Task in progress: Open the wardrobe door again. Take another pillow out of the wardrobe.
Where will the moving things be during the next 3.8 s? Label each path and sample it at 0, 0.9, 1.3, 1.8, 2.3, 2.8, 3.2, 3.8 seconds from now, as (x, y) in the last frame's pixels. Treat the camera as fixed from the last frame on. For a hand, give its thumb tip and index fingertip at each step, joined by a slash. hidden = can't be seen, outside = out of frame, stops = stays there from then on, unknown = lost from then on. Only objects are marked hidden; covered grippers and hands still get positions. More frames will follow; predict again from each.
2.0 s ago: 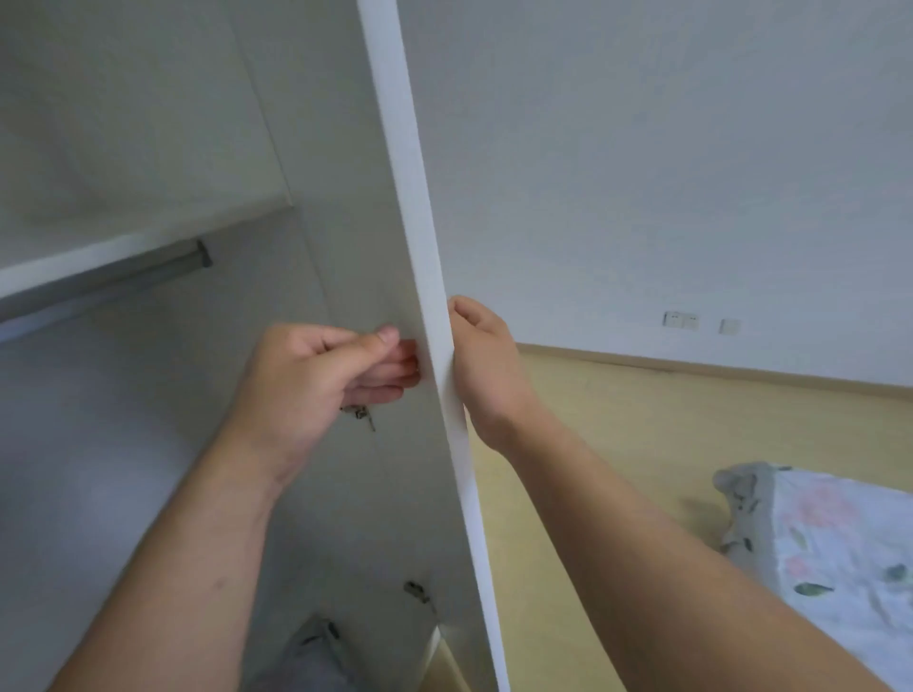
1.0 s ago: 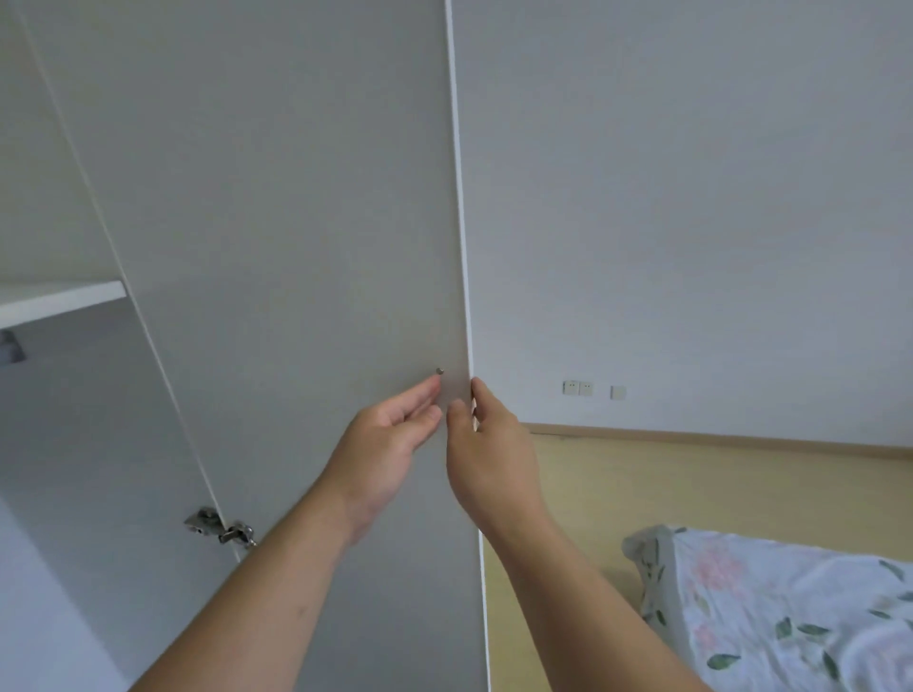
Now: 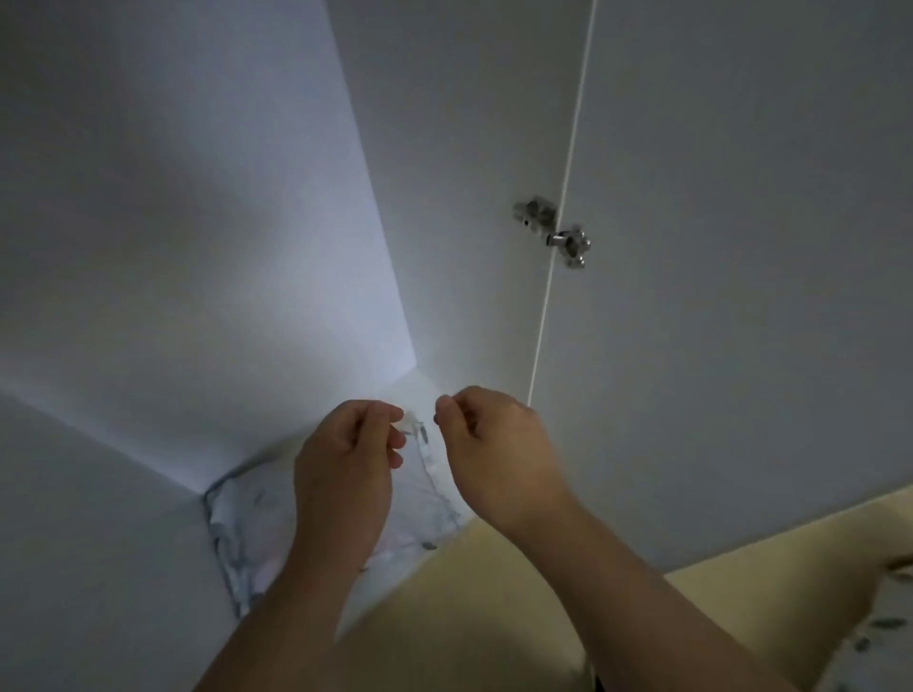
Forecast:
floral pillow: (285, 514) (285, 514) (344, 493) (347, 513) (449, 556) outside outside outside
left hand: (375, 411)/(403, 424) (391, 515)/(394, 519) (381, 551)/(385, 554) (351, 534)/(375, 558) (345, 589)/(345, 583) outside unknown
right hand: (448, 397)/(452, 442) (434, 511)/(441, 510) (415, 509)/(436, 511) (370, 527)/(379, 541) (386, 580)/(403, 543) (383, 664)/(379, 625) unknown

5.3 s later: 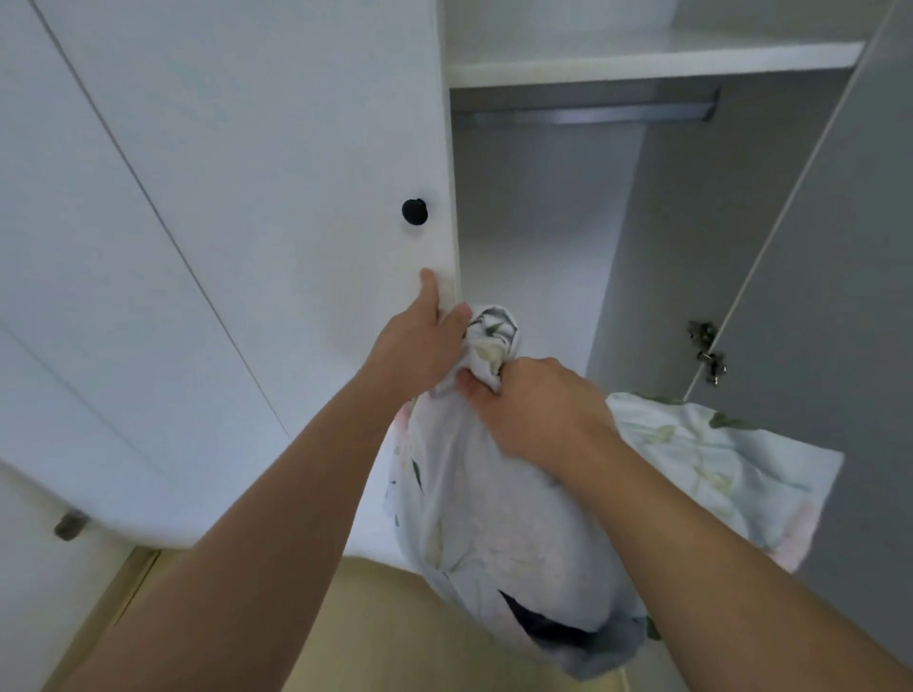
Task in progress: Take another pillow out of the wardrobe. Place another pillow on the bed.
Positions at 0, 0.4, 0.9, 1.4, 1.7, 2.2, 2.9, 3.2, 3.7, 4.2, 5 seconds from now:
white wardrobe door with black knob (right-hinged): (849, 314) (849, 314) (849, 314) (849, 314) outside (809, 303) (625, 206) (618, 195) (615, 196) (628, 238) hidden
white wardrobe door with black knob (left-hinged): (292, 207) (282, 209) (338, 225) (338, 225) (338, 225) (338, 225) (338, 225) (338, 225) (338, 225) (338, 225) hidden
floral pillow: (564, 507) (520, 492) (531, 608) outside outside outside (576, 558) (550, 534) (538, 528) (700, 617) outside
left hand: (461, 301)/(427, 266) (475, 292)/(439, 258) (576, 383)/(594, 342) outside outside (808, 522)/(793, 530) (568, 353)/(604, 297) (547, 327)/(589, 278) (530, 313)/(578, 270) (693, 488)/(759, 475) outside
right hand: (463, 365)/(495, 396) (455, 346)/(489, 380) (535, 423)/(556, 469) outside outside (841, 616)/outside (590, 396)/(612, 470) (575, 382)/(593, 453) (568, 383)/(580, 449) (825, 492)/(813, 570) outside

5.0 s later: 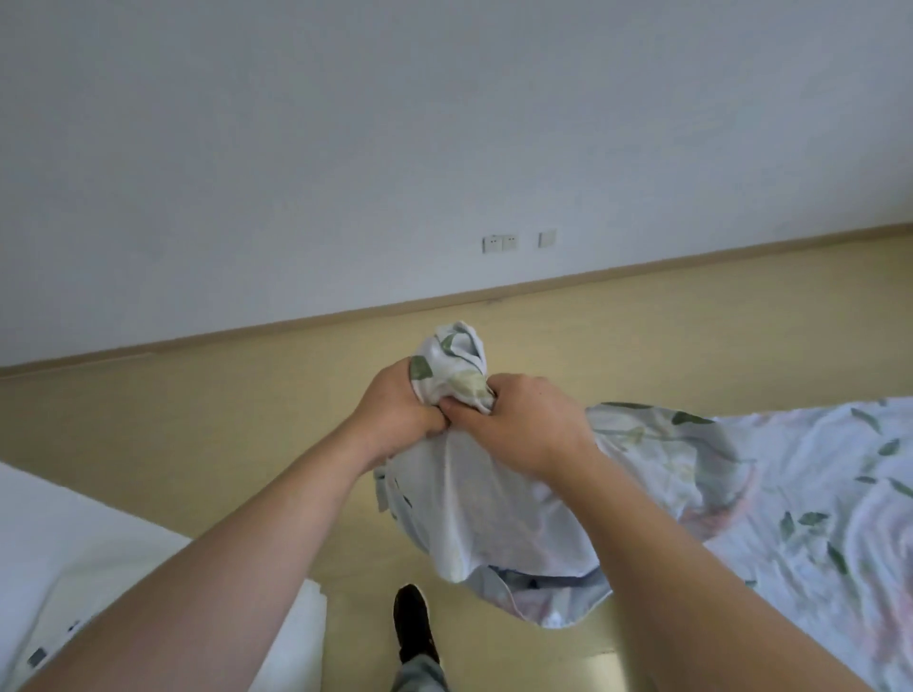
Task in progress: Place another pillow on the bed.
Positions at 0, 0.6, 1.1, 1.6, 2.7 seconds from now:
floral pillow: (528, 492) (518, 243) (629, 152) (766, 112) outside
left hand: (440, 421)/(452, 388) (525, 198)/(538, 181) (612, 117)/(617, 116) (754, 90)/(764, 91) outside
right hand: (442, 398)/(489, 425) (546, 266)/(599, 257) (668, 166)/(678, 165) (820, 124)/(821, 119) outside

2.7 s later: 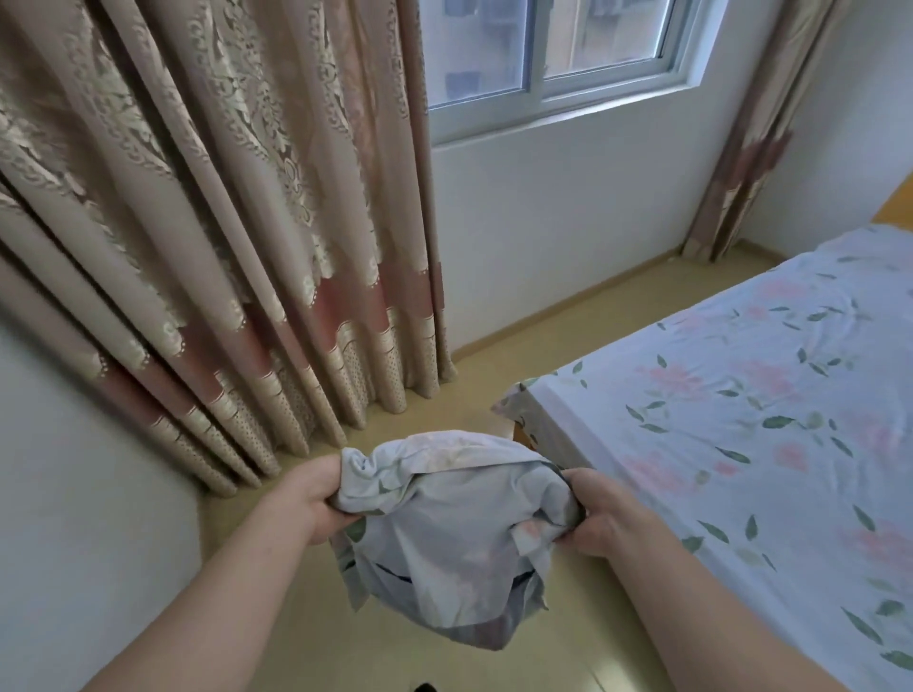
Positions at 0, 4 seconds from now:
floral pillow: (454, 531) outside
left hand: (378, 479)/(390, 477) outside
right hand: (542, 498)/(527, 495) outside

